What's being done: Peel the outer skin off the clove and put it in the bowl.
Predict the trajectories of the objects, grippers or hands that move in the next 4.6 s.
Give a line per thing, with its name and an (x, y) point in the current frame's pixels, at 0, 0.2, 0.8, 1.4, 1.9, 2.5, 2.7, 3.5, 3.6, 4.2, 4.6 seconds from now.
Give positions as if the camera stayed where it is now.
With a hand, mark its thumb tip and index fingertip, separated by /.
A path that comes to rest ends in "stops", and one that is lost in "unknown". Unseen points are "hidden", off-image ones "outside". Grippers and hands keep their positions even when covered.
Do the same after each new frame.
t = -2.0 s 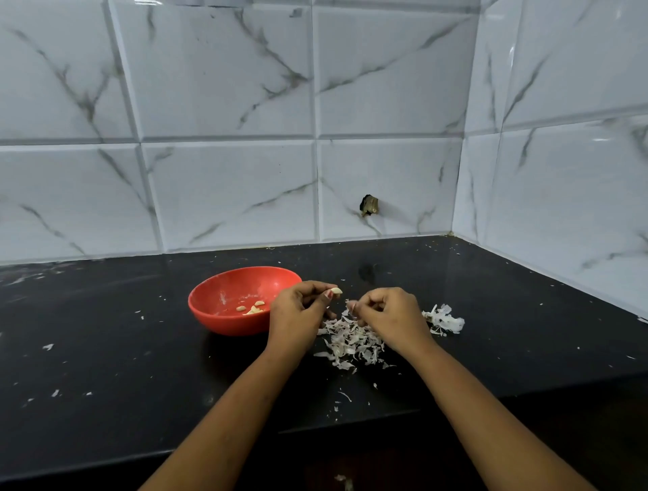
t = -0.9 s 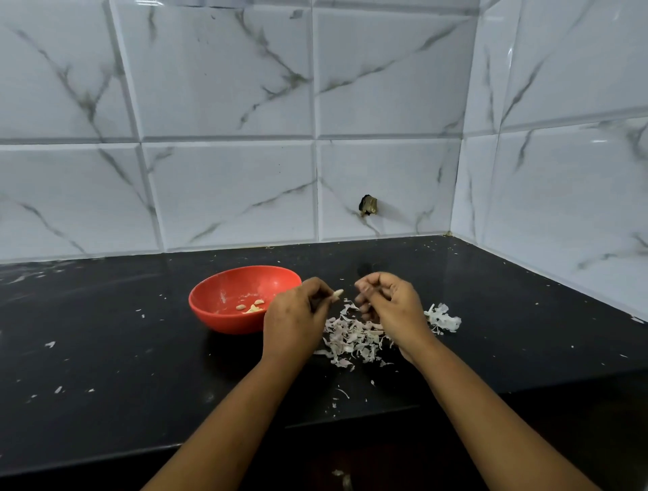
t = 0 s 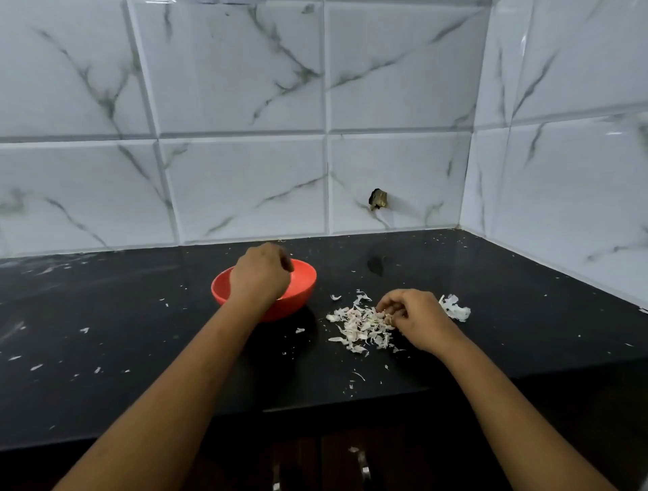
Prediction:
small garlic clove: (386, 316) (388, 300) (373, 287) (368, 292) (367, 296) (370, 297) (368, 298) (370, 288) (369, 290) stops
left hand: (281, 270)/(294, 269) (342, 283)/(352, 278) (368, 303)/(370, 290) (376, 303)/(371, 280) (365, 296)/(367, 292) (366, 294)/(368, 292) (368, 295)/(366, 296) (373, 290)/(370, 286) (370, 292)/(367, 290) (365, 292)/(362, 292) (364, 293)/(361, 292)
right hand: (390, 316)/(377, 311) (382, 302)/(379, 293) (373, 287)/(372, 288) (375, 294)/(368, 286) (374, 295)/(369, 287) (370, 298)/(368, 297) (370, 299)/(366, 299) (372, 291)/(366, 286) (371, 293)/(365, 287) (368, 296)/(363, 291) (366, 299)/(364, 294)

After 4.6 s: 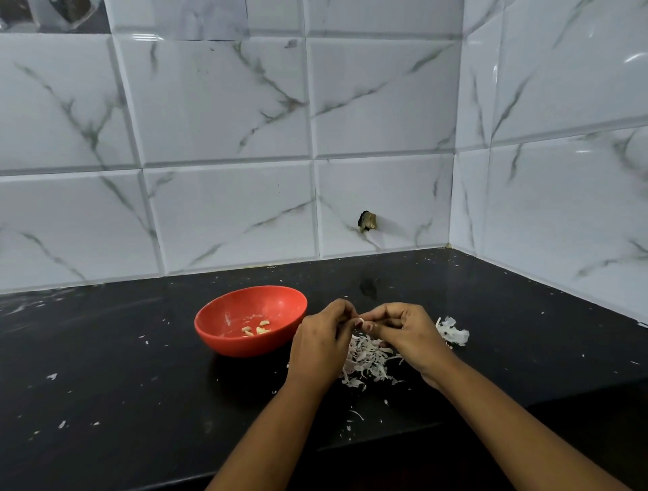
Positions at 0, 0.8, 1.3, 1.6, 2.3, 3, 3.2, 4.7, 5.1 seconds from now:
left hand: (357, 320)/(355, 319) (354, 315)/(356, 311) (354, 318)/(357, 316) (355, 324)/(356, 324) (363, 326)/(353, 339) (361, 324)/(355, 348) (355, 323)/(353, 345) (359, 313)/(360, 306) (359, 313)/(361, 307)
right hand: (360, 326)/(358, 322) (364, 322)/(361, 319) (361, 325)/(360, 324) (365, 324)/(358, 324) (366, 328)/(360, 328) (361, 329)/(358, 328) (360, 325)/(356, 323) (367, 318)/(365, 307) (366, 320)/(364, 308)

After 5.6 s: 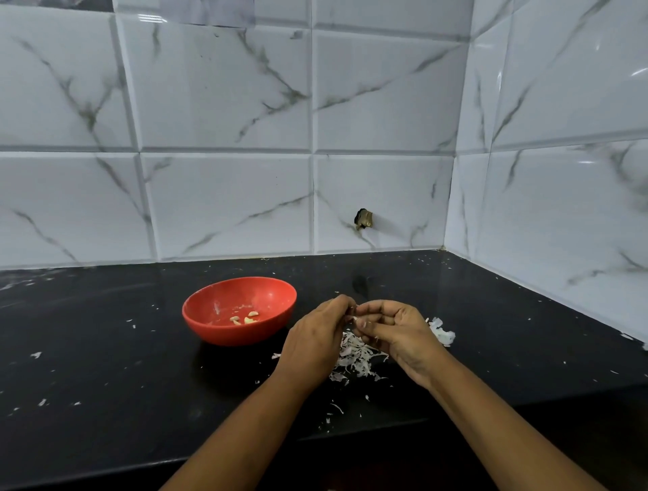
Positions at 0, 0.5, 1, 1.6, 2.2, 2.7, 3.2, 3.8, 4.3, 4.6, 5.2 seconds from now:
small garlic clove: (353, 318) (367, 305) (361, 313) (349, 317) (349, 318) (358, 310) (356, 315) (358, 316) (355, 318) (353, 311) (353, 312)
left hand: (345, 316)/(356, 313) (347, 318)/(358, 311) (338, 317)/(349, 316) (344, 312)/(342, 322) (344, 312)/(342, 334) (352, 313)/(350, 318) (350, 315)/(345, 326) (352, 314)/(353, 312) (347, 315)/(349, 314) (352, 314)/(356, 294) (352, 311)/(360, 314)
right hand: (353, 325)/(352, 313) (367, 306)/(369, 294) (360, 314)/(361, 298) (349, 320)/(342, 322) (351, 321)/(351, 333) (359, 314)/(353, 314) (356, 320)/(350, 323) (356, 320)/(355, 328) (357, 319)/(347, 320) (359, 319)/(350, 328) (355, 315)/(346, 323)

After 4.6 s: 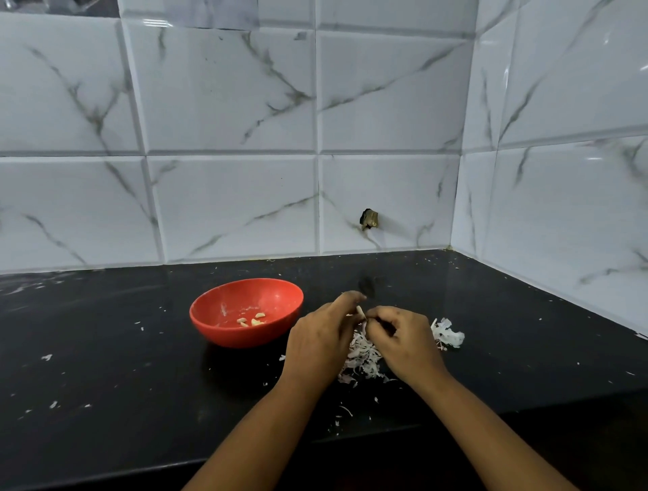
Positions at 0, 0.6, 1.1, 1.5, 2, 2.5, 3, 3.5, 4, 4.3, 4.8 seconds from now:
left hand: (360, 315)/(364, 295) (360, 313)/(368, 315) (346, 309)/(347, 307) (353, 316)/(355, 308) (359, 319)/(362, 312) (357, 317)/(364, 310) (357, 318)/(372, 309) (357, 323)/(371, 316) (357, 324)/(372, 318) (358, 324)/(369, 321) (357, 324)/(356, 328)
right hand: (367, 321)/(358, 329) (363, 316)/(354, 324) (362, 330)/(355, 326) (356, 326)/(356, 319) (358, 321)/(361, 315) (359, 323)/(361, 320) (360, 321)/(369, 320) (358, 325)/(367, 327) stops

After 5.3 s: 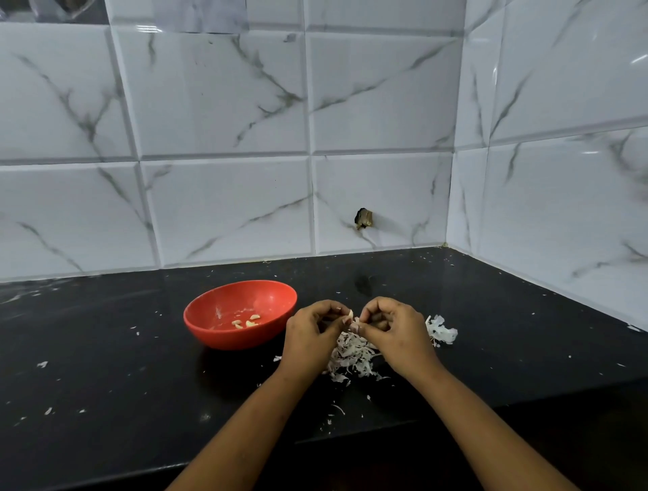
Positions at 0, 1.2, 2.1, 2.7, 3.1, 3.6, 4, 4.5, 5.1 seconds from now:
small garlic clove: hidden hidden hidden hidden hidden (375, 345) (382, 318) (354, 315) (347, 323)
left hand: (346, 319)/(352, 315) (339, 311)/(347, 322) (342, 311)/(339, 331) (338, 303)/(341, 327) (342, 306)/(331, 311) (243, 314)/(257, 310) (282, 284)/(288, 282) (353, 318)/(351, 319) (344, 319)/(346, 316)
right hand: (349, 325)/(360, 327) (347, 324)/(344, 316) (353, 323)/(351, 330) (353, 319)/(349, 321) (362, 321)/(361, 323) (374, 339)/(362, 336) (385, 313)/(370, 314) (356, 316)/(353, 311) (351, 328)/(348, 320)

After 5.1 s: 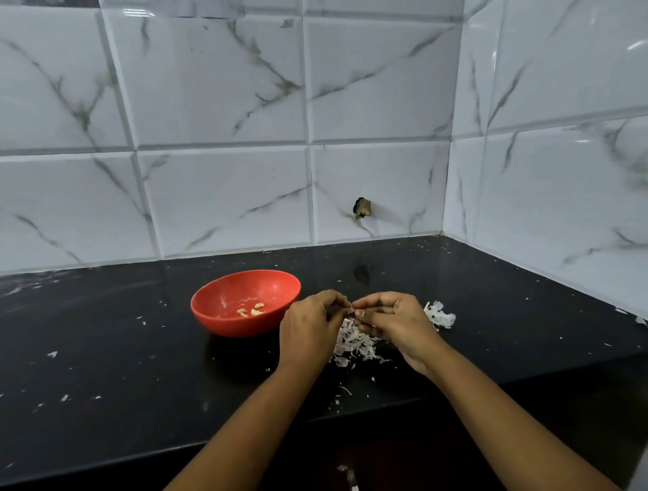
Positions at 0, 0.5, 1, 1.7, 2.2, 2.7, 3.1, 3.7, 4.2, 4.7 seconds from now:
small garlic clove: (351, 310) (356, 316) (357, 313) (354, 310) (365, 304) (355, 309) (355, 312) (367, 300) (355, 308) (350, 312)
left hand: (348, 306)/(350, 304) (351, 310)/(353, 303) (343, 319)/(348, 304) (348, 306)/(346, 306) (352, 313)/(352, 305) (353, 310)/(353, 308) (352, 310)/(352, 310) (348, 316)/(356, 309) (353, 305)/(349, 307) (347, 303)/(347, 308)
right hand: (355, 314)/(352, 307) (357, 320)/(356, 316) (359, 321)/(356, 316) (358, 315)/(351, 306) (365, 304)/(364, 295) (356, 315)/(352, 305) (357, 317)/(354, 309) (369, 304)/(365, 296) (361, 312)/(353, 309) (353, 310)/(347, 310)

